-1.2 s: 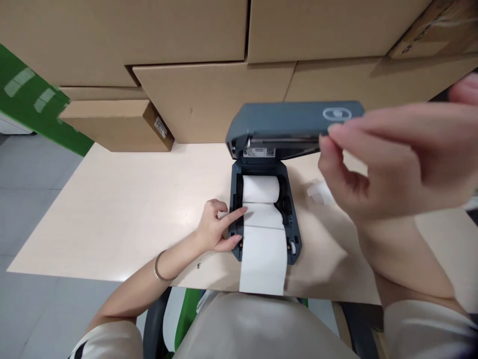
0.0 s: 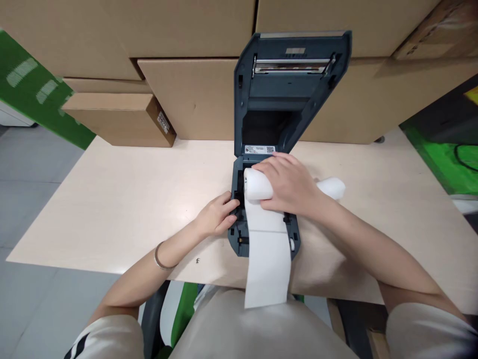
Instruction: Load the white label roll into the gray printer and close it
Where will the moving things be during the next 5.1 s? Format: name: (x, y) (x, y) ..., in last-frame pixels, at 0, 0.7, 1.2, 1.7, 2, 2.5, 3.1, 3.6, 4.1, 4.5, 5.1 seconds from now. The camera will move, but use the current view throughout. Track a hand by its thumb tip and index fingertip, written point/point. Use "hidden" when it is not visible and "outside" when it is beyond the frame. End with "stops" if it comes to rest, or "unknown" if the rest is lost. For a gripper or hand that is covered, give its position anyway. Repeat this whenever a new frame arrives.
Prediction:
large white label roll: (261, 184) (303, 157) (299, 160) stops
small white paper roll: (331, 189) (331, 189) (331, 189) (325, 185) (332, 187) (299, 168) (257, 173) (251, 190) (257, 188) (261, 190) (259, 191)
left hand: (236, 216)/(240, 209) (236, 210)/(239, 210) (236, 210)/(238, 210) (236, 209)/(239, 209) (236, 209)/(238, 211) (235, 210)/(238, 211) (237, 210)/(240, 211) (237, 210)/(242, 207) (236, 211)/(243, 206) (236, 212)/(248, 201) (253, 265)/(254, 258)
right hand: (261, 196)/(252, 172) (297, 172)/(291, 148) (318, 156)/(312, 145) (328, 194)/(319, 184) (332, 193)/(332, 186) (295, 183)/(307, 168) (260, 195)/(263, 188) (284, 225)/(281, 233) (277, 246)/(266, 248) (279, 259)/(261, 253) (366, 144)/(317, 150)

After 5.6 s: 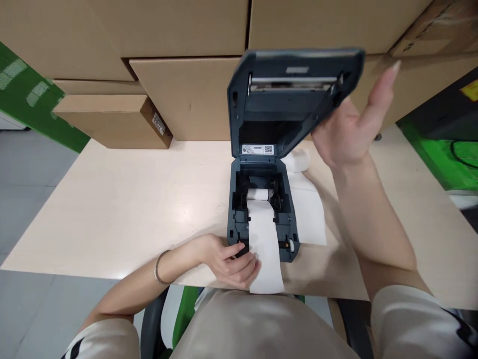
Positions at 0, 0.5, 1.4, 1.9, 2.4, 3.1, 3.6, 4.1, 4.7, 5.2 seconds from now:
gray printer's hinged lid: (285, 100) (268, 204) (267, 207) (288, 168) (289, 104) (283, 88) stops
large white label roll: (297, 161) (297, 161) (297, 161) (297, 161) (297, 161) (297, 161) (297, 161) (297, 161) (295, 161) (282, 176)
small white paper roll: (258, 194) hidden hidden hidden (258, 195) (259, 198) (310, 181) (339, 186) (329, 172) (329, 172)
left hand: (247, 273)/(247, 282) (251, 259)/(254, 249) (249, 262)/(260, 265) (246, 272)/(255, 282) (247, 271)/(253, 295) (236, 225)/(247, 204) (237, 221)/(242, 210) (238, 220)/(242, 208) (236, 219)/(238, 213) (237, 220)/(238, 214)
right hand: (389, 68)/(299, 64) (284, 253)/(270, 198) (282, 256)/(273, 222) (299, 248)/(282, 248) (288, 168)/(275, 148) (255, 198)/(256, 194) (314, 192)/(314, 179) (342, 178)/(337, 179) (293, 171)/(286, 150) unknown

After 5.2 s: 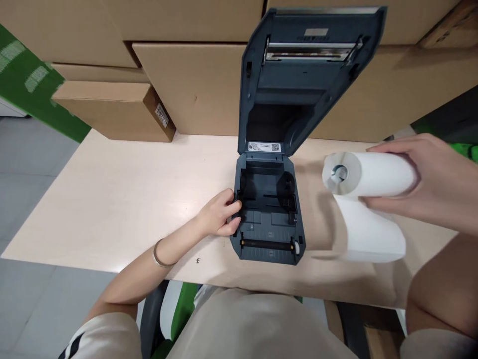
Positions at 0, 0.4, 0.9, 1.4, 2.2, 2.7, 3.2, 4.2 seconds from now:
gray printer's hinged lid: (299, 78) (299, 78) (299, 78) (299, 78) (299, 78) (293, 141) (288, 193) (272, 205)
large white label roll: (291, 176) (276, 194) (264, 186) stops
left hand: (240, 219)/(241, 213) (240, 218)/(241, 213) (241, 219)/(242, 212) (239, 220)/(246, 208) (239, 219)/(246, 206) (224, 223)/(235, 198) unknown

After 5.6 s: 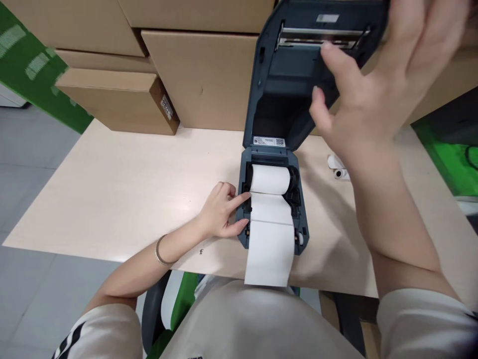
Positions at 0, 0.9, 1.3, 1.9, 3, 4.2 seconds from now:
large white label roll: (270, 179) (279, 179) (343, 163) (311, 172) (316, 172) (316, 172)
small white paper roll: (340, 169) (340, 169) (340, 169) (340, 169) hidden (274, 191)
right hand: (308, 101)/(324, 32) (269, 191)/(271, 161) (324, 178)/(336, 141) (296, 182)/(290, 157) unknown

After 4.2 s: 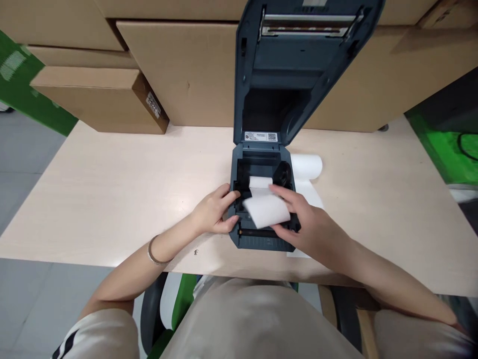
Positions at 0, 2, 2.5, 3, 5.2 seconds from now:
gray printer's hinged lid: (296, 60) (297, 61) (307, 101) (269, 193) hidden
left hand: (240, 218)/(242, 198) (256, 244)/(257, 246) (248, 255)/(250, 268) unknown
right hand: (280, 218)/(267, 197) (383, 33)/(338, 22) (455, 67)/(340, 71) (287, 247)/(274, 205) unknown

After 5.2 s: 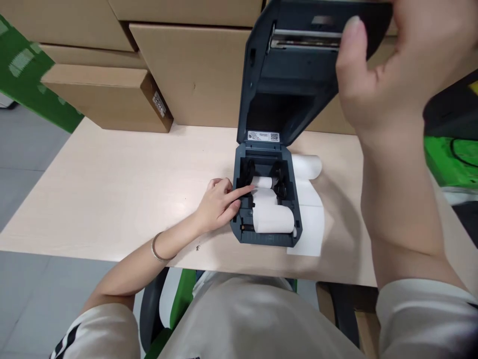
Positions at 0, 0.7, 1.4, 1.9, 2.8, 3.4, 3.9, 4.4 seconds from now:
large white label roll: (306, 167) (306, 167) (306, 167) (306, 167) (305, 160) (266, 172) (262, 174) (263, 176)
small white paper roll: (262, 183) (268, 177) (344, 164) (331, 189) (328, 175) (325, 158) stops
left hand: (239, 201)/(252, 188) (239, 200)/(245, 194) stops

